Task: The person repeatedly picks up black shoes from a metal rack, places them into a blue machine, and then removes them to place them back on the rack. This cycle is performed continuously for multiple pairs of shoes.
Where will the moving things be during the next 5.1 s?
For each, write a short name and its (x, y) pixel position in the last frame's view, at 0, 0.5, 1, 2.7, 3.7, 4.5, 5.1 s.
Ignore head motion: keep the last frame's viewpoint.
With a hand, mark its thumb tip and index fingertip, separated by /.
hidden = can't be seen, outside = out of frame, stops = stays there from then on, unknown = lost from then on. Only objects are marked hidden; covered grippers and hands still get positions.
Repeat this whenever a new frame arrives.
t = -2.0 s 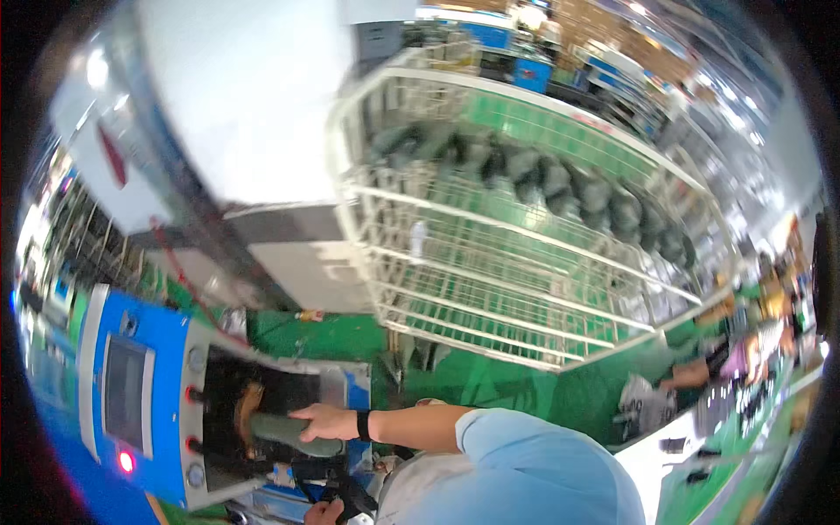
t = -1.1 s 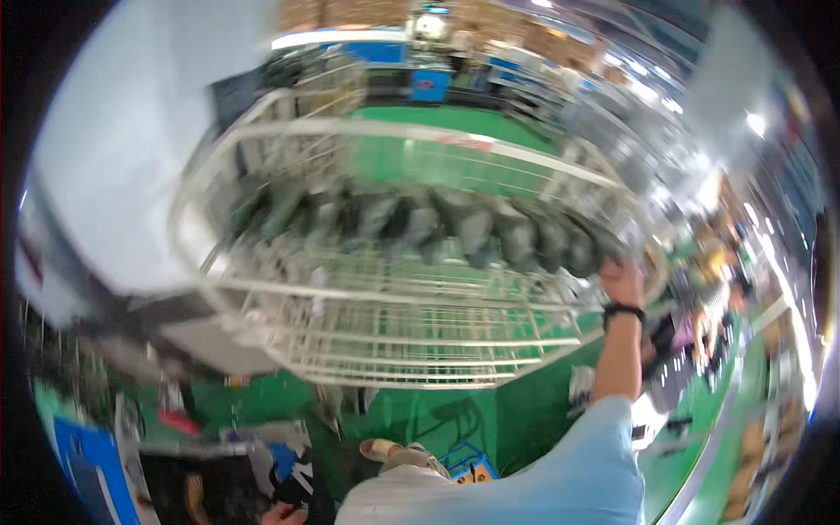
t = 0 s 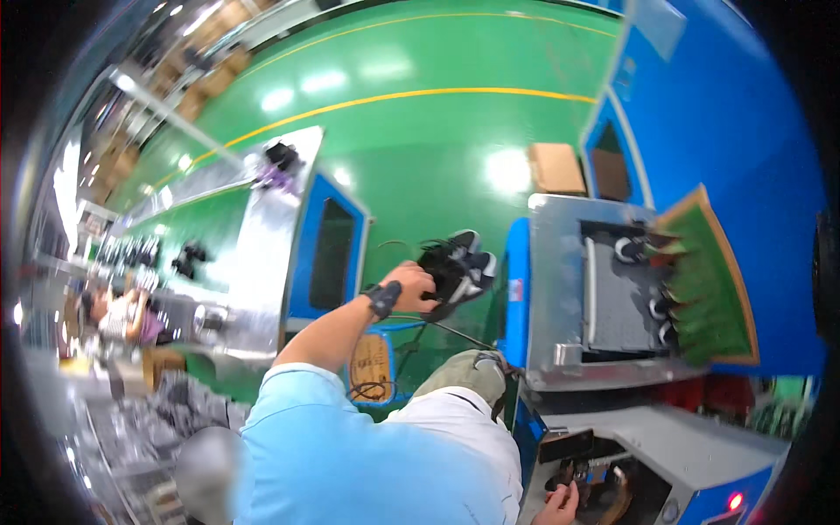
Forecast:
black sneaker with white stripe: (462, 282) (207, 262) hidden hidden hidden hidden hidden
black sneaker with white stripe: (449, 252) (213, 250) hidden hidden hidden hidden hidden
black sneaker with white stripe: (669, 335) (669, 335) (669, 335) (617, 429) outside outside outside
left hand: (434, 305)/(428, 294) (244, 260)/(237, 257) (648, 346)/(654, 332) (601, 425)/(608, 411) (552, 482)/(542, 469) (534, 515)/(536, 503) (549, 484)/(551, 479)
right hand: (565, 487)/(570, 485) (551, 474)/(558, 465) (525, 512)/(529, 511) (617, 439)/(644, 445) outside outside/(546, 522) outside

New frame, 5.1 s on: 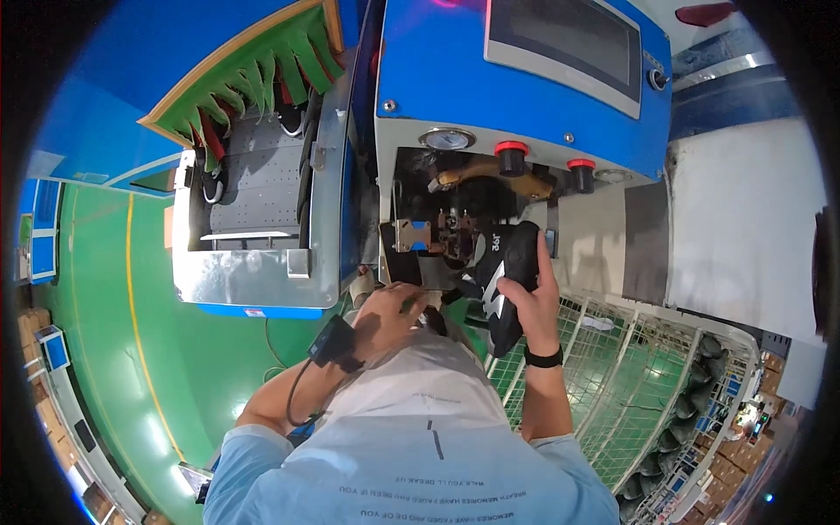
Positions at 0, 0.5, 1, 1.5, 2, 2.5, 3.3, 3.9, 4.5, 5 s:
black sneaker with white stripe: (509, 282) (483, 224) (487, 232) (448, 346) (432, 317) (477, 338) (262, 273) (241, 275) (226, 276) (226, 276)
dark green shoe last: hidden hidden hidden (464, 245) (612, 414) outside hidden hidden hidden hidden
black sneaker with white stripe: (213, 184) (213, 184) (213, 184) (213, 184) (213, 184) (213, 184) (213, 184) (215, 165) (284, 212) (493, 304)
dark green shoe last: hidden hidden hidden hidden hidden hidden hidden hidden (248, 209) (469, 262)
left hand: (423, 301)/(423, 292) (410, 301)/(409, 296) (413, 292)/(410, 288) (431, 305)/(440, 315) (431, 287)/(424, 277) (490, 295)/(492, 286) (251, 299)/(251, 295) (213, 170)/(195, 163) (275, 258)/(261, 198) (442, 357)/(430, 358)
right hand: (505, 280)/(535, 232) (469, 231)/(498, 187) (472, 250)/(506, 214) (453, 313)/(482, 282) (590, 442)/(606, 424) outside (632, 434)/(630, 419) (468, 329)/(475, 314) (303, 275)/(334, 180) (506, 295)/(501, 269)

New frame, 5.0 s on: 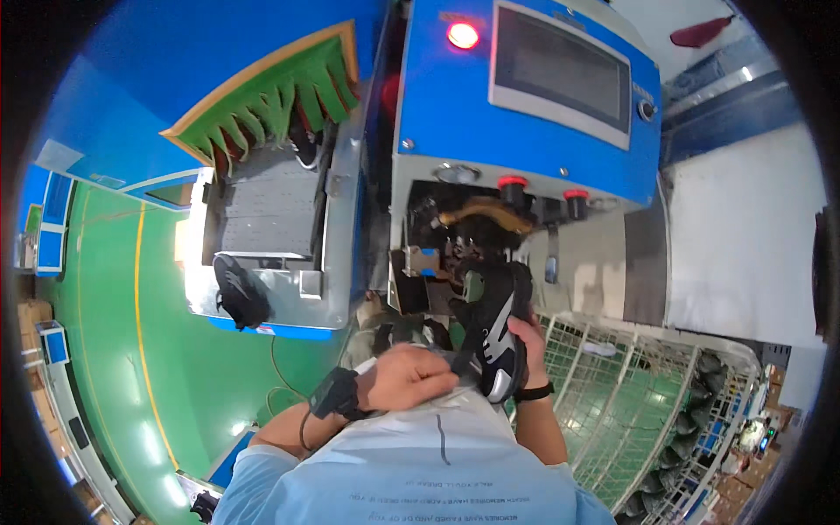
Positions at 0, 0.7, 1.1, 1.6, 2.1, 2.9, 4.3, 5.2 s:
black sneaker with white stripe: (496, 325) (497, 260) (494, 281) (495, 342) (506, 285) (496, 265) (451, 335) (329, 331)
dark green shoe last: (474, 286) hidden hidden (477, 304) hidden hidden (720, 366) hidden
left hand: (447, 374)/(436, 375) (437, 292)/(439, 297) (428, 301)/(429, 308) (461, 353)/(459, 354) (444, 320)/(454, 312) (429, 309)/(429, 309) (439, 324)/(430, 317) (296, 322)/(304, 310)
right hand: (508, 318)/(504, 294) (487, 262)/(508, 217) (483, 288)/(517, 252) (509, 335)/(503, 312) (496, 285)/(522, 241) (482, 273)/(517, 245) (738, 363)/(737, 365) (703, 364)/(709, 355)

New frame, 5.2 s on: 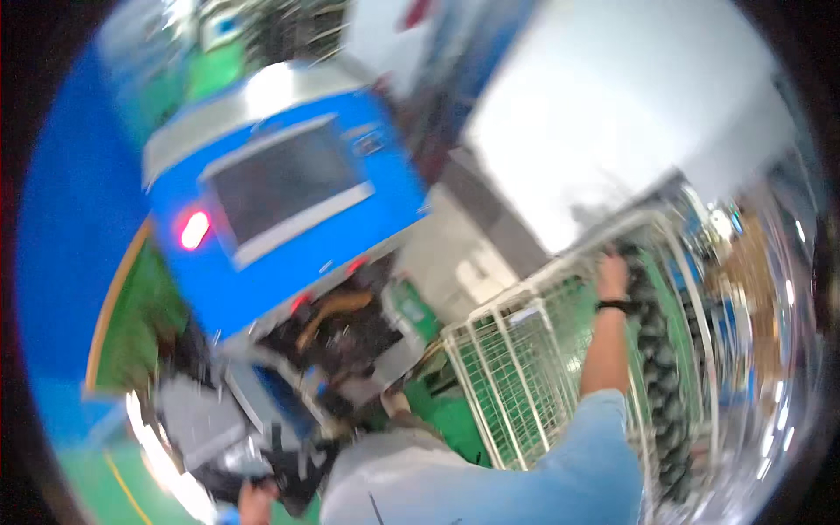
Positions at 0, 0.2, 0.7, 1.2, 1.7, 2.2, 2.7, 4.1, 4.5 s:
black sneaker with white stripe: (223, 477) (223, 477) (220, 491) outside hidden hidden hidden hidden hidden
black sneaker with white stripe: (299, 472) (277, 488) (225, 471) outside hidden hidden hidden hidden hidden
black sneaker with white stripe: (204, 362) (204, 362) (204, 362) (204, 362) (204, 362) (208, 376) (319, 388) (362, 341) (379, 387)
left hand: (274, 480)/(275, 468) (255, 517)/(246, 502) (254, 491)/(252, 496) outside (240, 456)/(225, 456) (212, 377)/(209, 377) (314, 401)/(309, 396) (336, 421)/(334, 427) (356, 397)/(375, 404)
right hand: (621, 272)/(621, 260) (605, 278)/(606, 268) (411, 364)/(409, 354) (369, 408)/(364, 399) (362, 410)/(358, 400) (393, 426)/(392, 414) (333, 413)/(323, 339) (358, 351)/(363, 309) (383, 401)/(375, 369)

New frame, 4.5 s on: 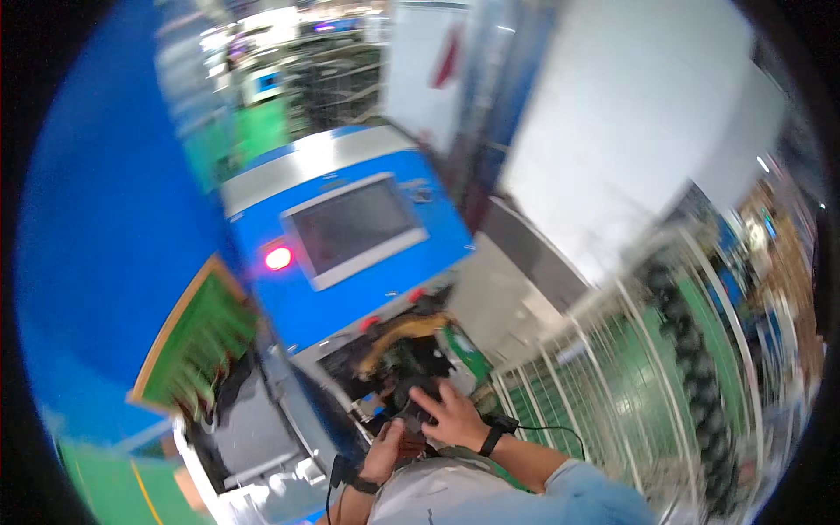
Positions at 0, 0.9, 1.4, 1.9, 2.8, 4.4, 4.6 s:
black sneaker with white stripe: (417, 407) (401, 443) (299, 496) (263, 507) stops
black sneaker with white stripe: (200, 423) (200, 423) (200, 423) (200, 423) (302, 433) (450, 416) (460, 413)
dark green shoe last: hidden hidden hidden hidden (294, 431) (417, 408) (429, 405)
left hand: (396, 420)/(414, 427) (374, 440)/(372, 445) (266, 516)/(274, 508) (250, 487)/(247, 488) (329, 464)/(306, 429) (427, 428)/(431, 435) (446, 440)/(443, 448)
right hand: (421, 422)/(412, 390) (649, 308)/(674, 293) (648, 303)/(653, 297) (436, 424)/(435, 416) (328, 436)/(318, 399) (453, 408)/(441, 404) (462, 402)/(447, 394)

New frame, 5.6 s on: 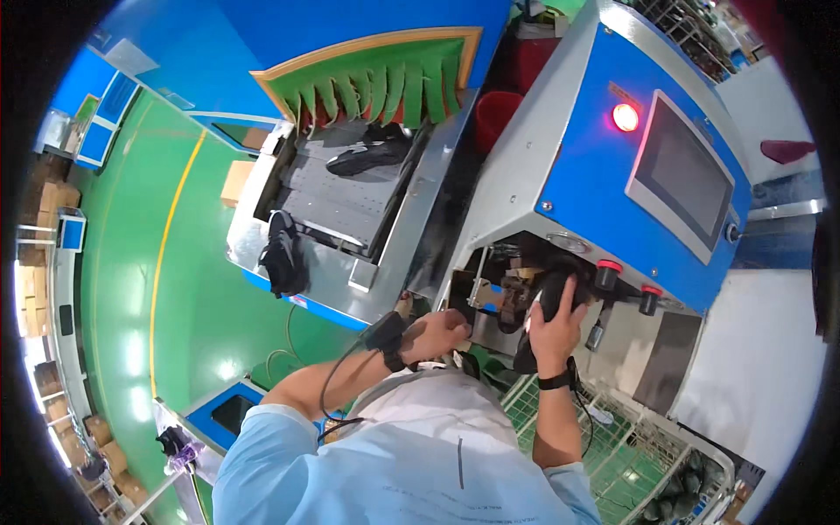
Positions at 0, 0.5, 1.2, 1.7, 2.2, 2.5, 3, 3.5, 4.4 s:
black sneaker with white stripe: (283, 255) (283, 255) hidden hidden (273, 251) (236, 381) hidden hidden hidden
black sneaker with white stripe: (551, 308) (518, 372) (429, 318) (350, 305) (310, 246) (268, 359) hidden hidden hidden
dark green shoe last: (535, 326) (539, 314) (641, 448) (674, 509) hidden hidden hidden hidden hidden
black sneaker with white stripe: (369, 155) (369, 155) (369, 155) (369, 155) (369, 155) (369, 155) (369, 155) (369, 155) (521, 345)
left hand: (469, 327)/(466, 327) (508, 345)/(498, 369) (449, 333)/(446, 325) (333, 325)/(340, 308) (300, 290)/(290, 288) (269, 407)/(261, 408) (248, 424)/(236, 419) (369, 174)/(354, 150) (482, 340)/(464, 339)
right hand: (539, 303)/(574, 274) (500, 391)/(527, 374) (604, 461)/(636, 461) outside (574, 393)/(581, 373) (494, 356)/(493, 338) (473, 327)/(470, 312) (496, 393)/(504, 383) (500, 368)/(561, 311)

